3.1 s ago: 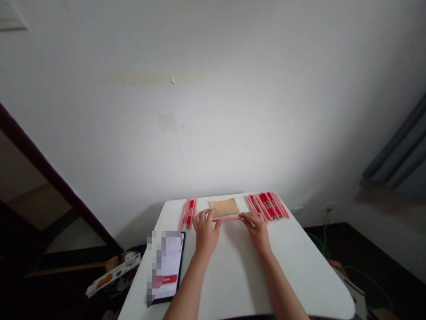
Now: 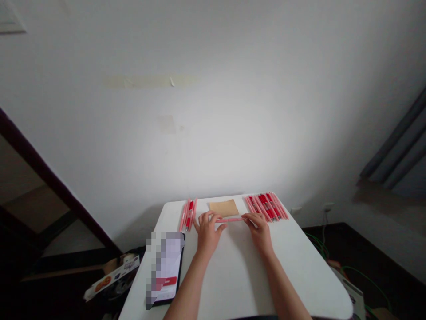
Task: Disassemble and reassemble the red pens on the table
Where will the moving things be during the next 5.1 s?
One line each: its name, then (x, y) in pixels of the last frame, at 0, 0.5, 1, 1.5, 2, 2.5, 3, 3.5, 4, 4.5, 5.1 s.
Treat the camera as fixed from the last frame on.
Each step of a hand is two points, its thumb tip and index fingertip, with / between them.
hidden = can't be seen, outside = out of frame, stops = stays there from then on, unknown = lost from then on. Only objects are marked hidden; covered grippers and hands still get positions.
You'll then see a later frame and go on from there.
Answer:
red pen front barrel: (238, 219) (241, 218) (244, 212) (245, 212) (244, 214) (242, 216) (236, 221) (234, 224) (234, 224) (236, 221) (237, 217)
small red pen tip cone: hidden hidden (236, 210) (238, 210) (237, 212) (235, 214) (229, 222) (226, 227) (226, 227) (224, 224) (223, 223)
white pen refill: hidden (232, 219) (225, 214) (218, 215) stops
left hand: (224, 224)/(222, 220) (219, 221)/(219, 221) (215, 218)/(214, 219) (216, 221)/(213, 223) (216, 224)/(211, 223) (224, 226)/(219, 219) (226, 228)/(226, 226) (226, 229)/(228, 228) (226, 229)/(228, 227) (222, 226)/(222, 228) (223, 225)/(221, 229)
right hand: (245, 219)/(242, 218) (247, 218)/(244, 217) (253, 215)/(251, 212) (254, 215)/(252, 212) (252, 216)/(251, 213) (250, 217)/(247, 214) (244, 219)/(241, 218) (243, 220)/(239, 220) (243, 220)/(239, 220) (245, 218)/(242, 217) (245, 218)/(243, 215)

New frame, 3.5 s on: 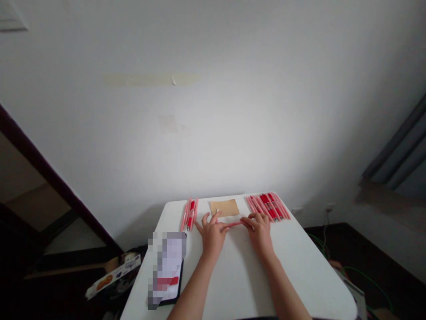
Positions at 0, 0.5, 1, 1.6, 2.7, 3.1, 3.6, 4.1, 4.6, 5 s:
red pen front barrel: (235, 224) (235, 224) (237, 220) (238, 217) (236, 223) (238, 224) (237, 224) (238, 222) (240, 218) (241, 218)

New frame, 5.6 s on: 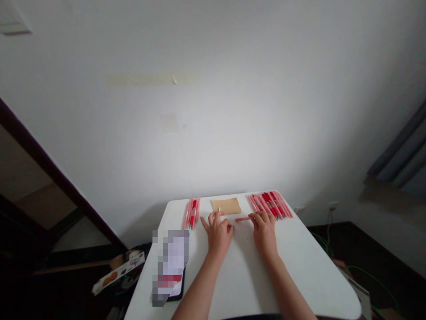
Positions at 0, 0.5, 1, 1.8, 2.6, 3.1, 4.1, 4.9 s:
red pen rear barrel: hidden hidden hidden (220, 222) (224, 223) (229, 224) (224, 220) (220, 217)
white pen refill: (219, 210) (219, 210) (219, 212) (220, 212) (234, 214) (238, 220) (234, 219) (235, 216)
left hand: (231, 227)/(230, 228) (231, 227)/(230, 227) (226, 222)/(225, 224) (219, 222)/(217, 222) (226, 222)/(225, 223) (230, 225)/(231, 224) (223, 220)/(222, 219) (220, 216)/(218, 217)
right hand: (253, 218)/(248, 216) (252, 222)/(246, 217) (253, 223)/(249, 221) (244, 224)/(240, 219) (244, 222)/(240, 212) (242, 223)/(238, 221) (243, 220)/(241, 220) (245, 220)/(242, 220)

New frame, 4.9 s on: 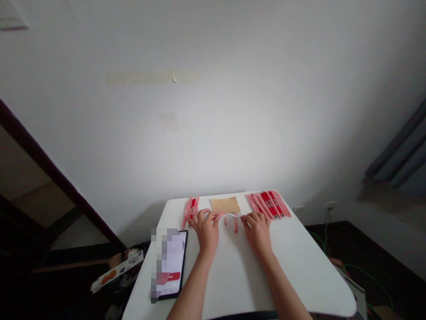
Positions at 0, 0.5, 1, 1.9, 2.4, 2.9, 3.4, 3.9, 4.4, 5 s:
red pen rear barrel: (219, 216) (219, 216) (218, 218) (218, 219) (222, 219) (228, 223) (231, 223) (233, 222) stops
white pen refill: (234, 215) (235, 214) (238, 213) (242, 217) stops
left hand: (219, 215)/(217, 216) (220, 215)/(217, 216) (219, 216)/(215, 220) (217, 217)/(215, 220) (222, 218)/(219, 220) (229, 223)/(227, 223) (231, 225)/(230, 223) (228, 223)/(228, 222) (228, 221)/(228, 220) (227, 220)/(228, 219)

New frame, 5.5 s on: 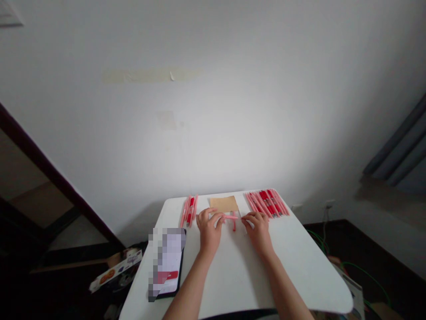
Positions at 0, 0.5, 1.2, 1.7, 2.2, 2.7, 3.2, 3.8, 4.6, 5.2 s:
red pen rear barrel: (230, 217) (217, 216) (215, 218) (216, 219) (216, 219) (217, 219) (217, 220) (217, 220) hidden hidden
small red pen tip cone: (224, 220) (224, 220) (224, 220) (224, 220) (224, 220) (224, 220) (224, 220) (224, 220) (230, 225) (231, 225)
left hand: (222, 218)/(224, 216) (216, 217)/(216, 218) (214, 223)/(214, 223) (215, 226)/(214, 224) (216, 225)/(214, 224) (216, 224)/(214, 222) (209, 220)/(211, 214) (210, 221)/(211, 218) (229, 226)/(229, 219) (231, 225)/(231, 218)

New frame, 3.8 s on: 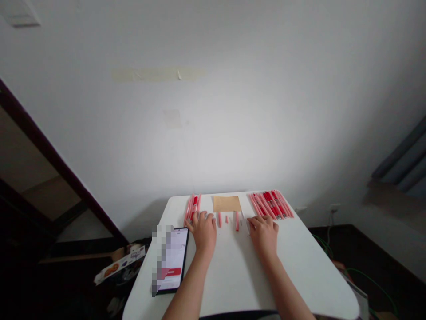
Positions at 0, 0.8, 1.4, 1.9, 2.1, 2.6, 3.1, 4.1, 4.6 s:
small red pen tip cone: (227, 220) (233, 225) (234, 225) (235, 225) (236, 225) (229, 222) (228, 219) (234, 222) (234, 223)
left hand: (213, 220)/(214, 217) (232, 225)/(232, 219) (234, 225)/(234, 218) (237, 229)/(239, 222) (234, 226)/(235, 220) (227, 223)/(225, 220) (227, 220)/(226, 222) (233, 224)/(234, 224) (234, 224)/(235, 224)
right hand: (252, 222)/(248, 222) (252, 222)/(248, 220) (247, 221)/(241, 218) (240, 226)/(236, 224) (242, 224)/(239, 223) (247, 220)/(244, 220) (248, 220)/(245, 218) (246, 222)/(242, 219) (245, 222)/(241, 220)

